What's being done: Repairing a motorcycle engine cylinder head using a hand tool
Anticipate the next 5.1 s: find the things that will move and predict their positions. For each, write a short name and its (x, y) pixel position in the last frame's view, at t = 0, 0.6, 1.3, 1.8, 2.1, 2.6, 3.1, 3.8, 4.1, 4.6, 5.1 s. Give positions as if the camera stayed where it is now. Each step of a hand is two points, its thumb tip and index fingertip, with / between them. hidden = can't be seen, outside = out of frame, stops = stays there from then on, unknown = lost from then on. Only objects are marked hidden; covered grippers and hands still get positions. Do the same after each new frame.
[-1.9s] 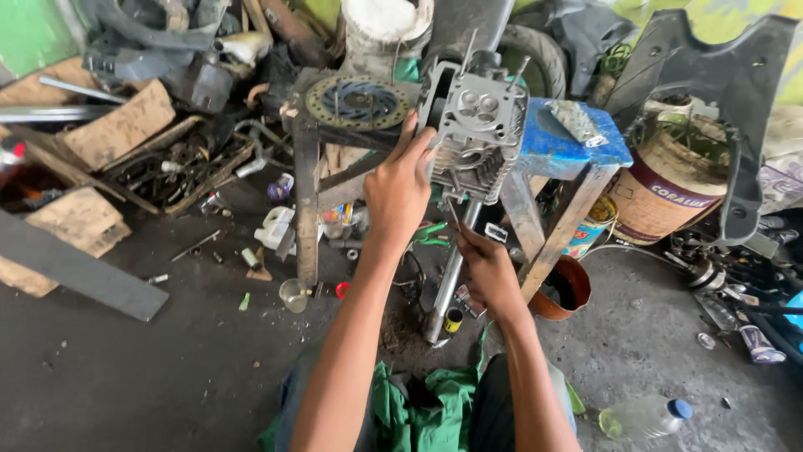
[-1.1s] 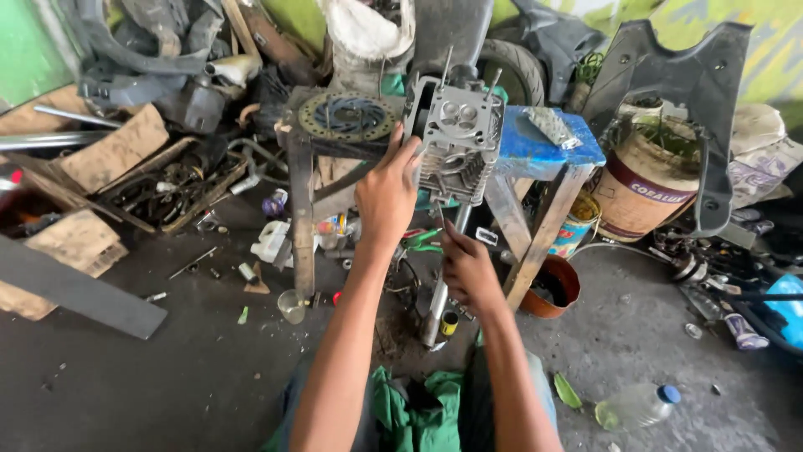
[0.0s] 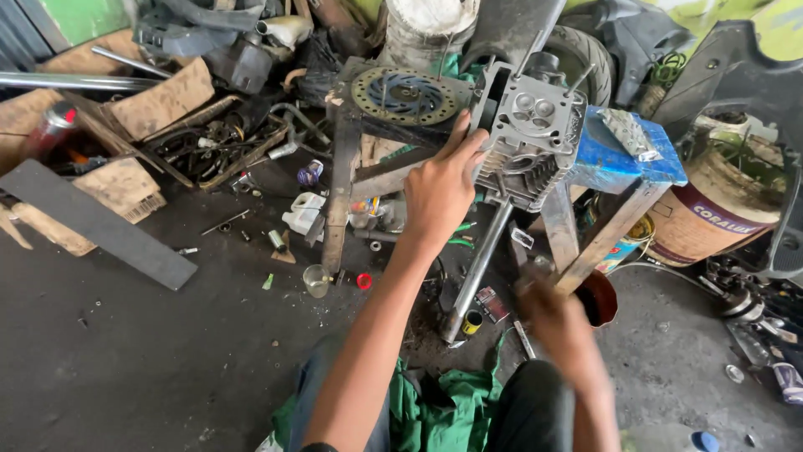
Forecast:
thin metal hand file: (518, 254) (474, 223) (473, 218) (481, 221) (475, 217) (487, 211) (489, 227) (520, 217) (508, 213) (511, 207) (504, 207)
right hand: (526, 295)/(521, 273) (461, 251)/(467, 233) (461, 244)/(470, 226) (475, 246)/(469, 230) (471, 230)/(473, 214) (485, 226)/(478, 211) (491, 263)/(493, 239) (517, 246)/(519, 224) (496, 249)/(504, 226) (508, 228)/(510, 212) (497, 225)/(496, 211)

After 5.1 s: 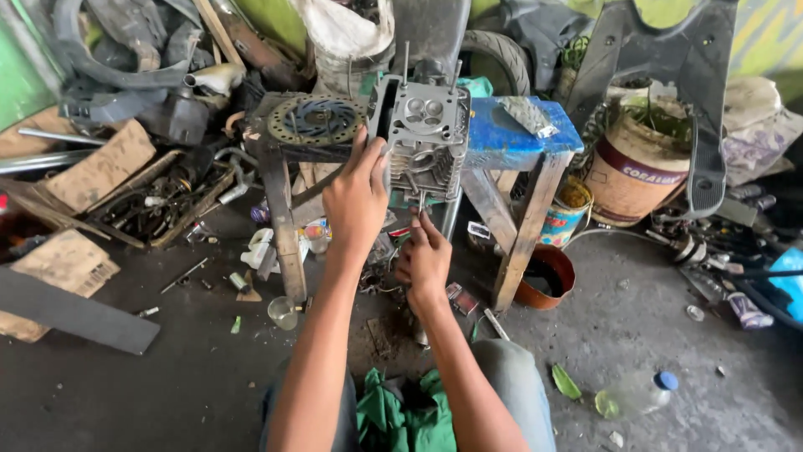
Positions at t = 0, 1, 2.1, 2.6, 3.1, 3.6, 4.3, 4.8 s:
thin metal hand file: (420, 203) (434, 202) (442, 207) (447, 204) (412, 209) (411, 194) (413, 196) (416, 198)
left hand: (381, 160)/(384, 144) (378, 159)/(381, 140) (365, 159)/(361, 127) (365, 185)/(358, 161) (360, 187)/(356, 160) (367, 194)/(362, 165) (366, 200)/(356, 167) (371, 204)/(357, 166)
right hand: (416, 221)/(416, 208) (438, 216)/(436, 211) (447, 244)/(447, 218) (443, 233)/(441, 208) (422, 240)/(420, 224) (411, 229)/(407, 212) (427, 230)/(422, 210) (426, 225)/(424, 208)

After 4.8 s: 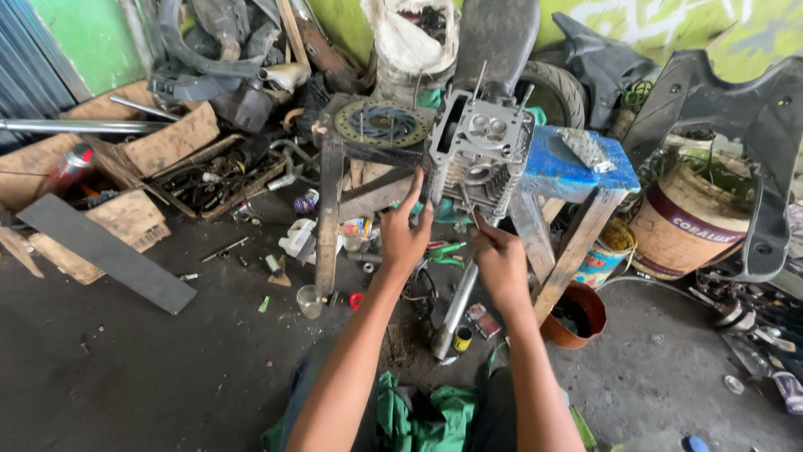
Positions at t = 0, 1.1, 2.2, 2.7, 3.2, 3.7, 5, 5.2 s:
thin metal hand file: (470, 208) (459, 207) (461, 217) (470, 231) (458, 213) (464, 207) (479, 235) (483, 229)
right hand: (476, 236)/(476, 220) (455, 232)/(453, 218) (467, 241)/(463, 225) (469, 246)/(471, 230) (457, 241)/(448, 231) (460, 240)/(462, 217) (481, 254)/(479, 247) (486, 252)/(486, 245)

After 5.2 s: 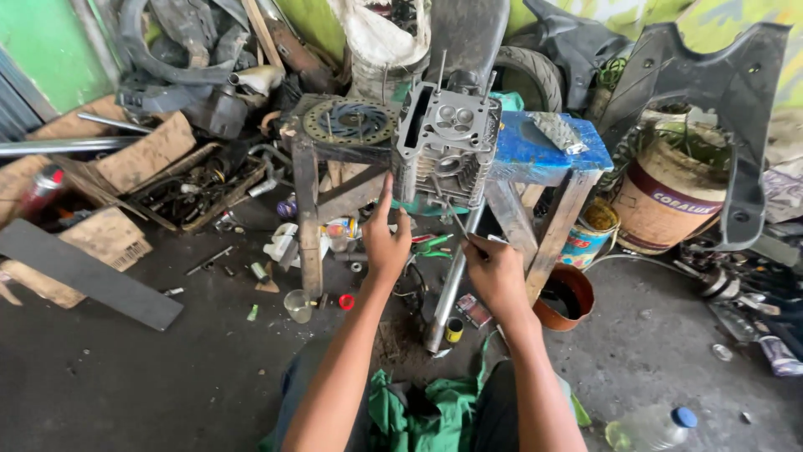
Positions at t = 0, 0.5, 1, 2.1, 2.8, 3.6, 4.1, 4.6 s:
thin metal hand file: (459, 225) (447, 215) (465, 228) (482, 214) (471, 216) (479, 218) (475, 229) (478, 233)
left hand: (400, 213)/(391, 172) (402, 213)/(389, 174) (413, 211)/(384, 174) (420, 201)/(393, 168) stops
right hand: (464, 248)/(465, 240) (442, 232)/(447, 230) (466, 246)/(468, 229) (490, 226)/(486, 212) (472, 241)/(467, 224) (482, 224)/(477, 235) (466, 242)/(474, 228) (477, 243)/(483, 218)

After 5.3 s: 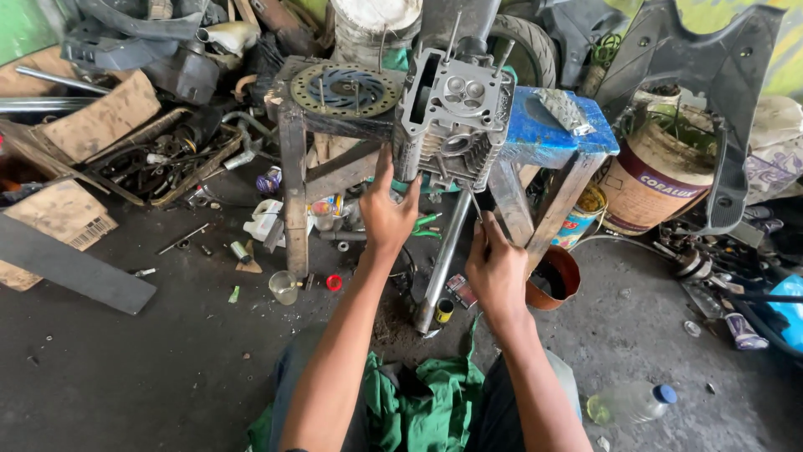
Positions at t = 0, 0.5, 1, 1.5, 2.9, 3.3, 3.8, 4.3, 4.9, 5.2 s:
thin metal hand file: (477, 208) (479, 207) (471, 199) (460, 205) (460, 200) (460, 194) (462, 197) (464, 202) (467, 203) (473, 204)
left hand: (419, 178)/(390, 146) (417, 176)/(392, 143) (420, 174)/(391, 143) (418, 173)/(391, 144) (417, 173)/(391, 143) (417, 170)/(389, 139) (417, 176)/(391, 149) (417, 174)/(392, 145) (420, 179)/(391, 142) (397, 170)/(376, 141)
right hand: (480, 234)/(480, 210) (480, 227)/(486, 214) (482, 211)/(469, 197) (458, 228)/(460, 207) (460, 225)/(460, 209) (460, 220)/(462, 202) (457, 225)/(458, 207) (466, 235)/(466, 219) (480, 236)/(478, 223) (484, 236)/(482, 226)

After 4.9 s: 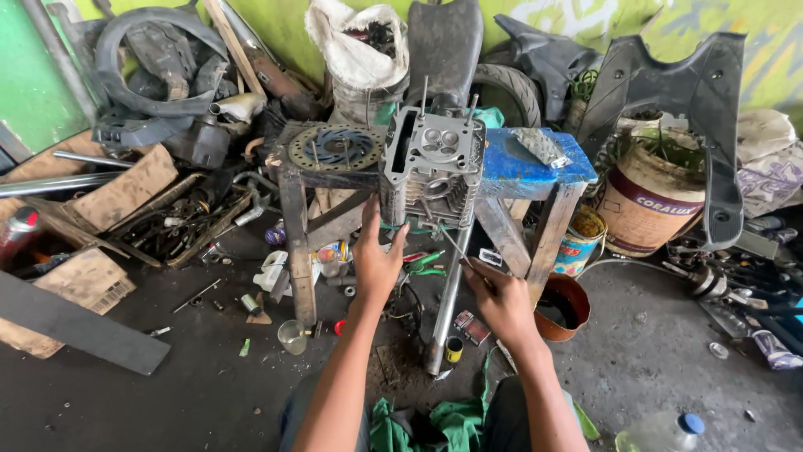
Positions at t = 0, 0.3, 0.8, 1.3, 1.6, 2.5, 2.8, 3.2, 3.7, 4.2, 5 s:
thin metal hand file: (454, 245) (459, 246) (450, 245) (448, 237) (446, 228) (443, 225) (478, 245) (434, 257) (427, 244) (434, 244) (458, 237)
left hand: (407, 226)/(378, 196) (385, 220)/(364, 196) (399, 218)/(377, 194) (400, 220)/(377, 195) (399, 218)/(376, 193) (401, 219)/(378, 195) (403, 220)/(380, 190) (402, 183)/(393, 146) (409, 186)/(403, 174) (408, 184)/(403, 168) (400, 192)/(402, 172)
right hand: (469, 276)/(467, 263) (473, 275)/(471, 266) (464, 276)/(461, 263) (468, 257)/(459, 245) (470, 239)/(459, 232) (456, 235)/(473, 244) (494, 275)/(508, 280) (436, 295)/(437, 267) (427, 279)/(426, 261) (439, 274)/(434, 263) (473, 241)/(474, 235)

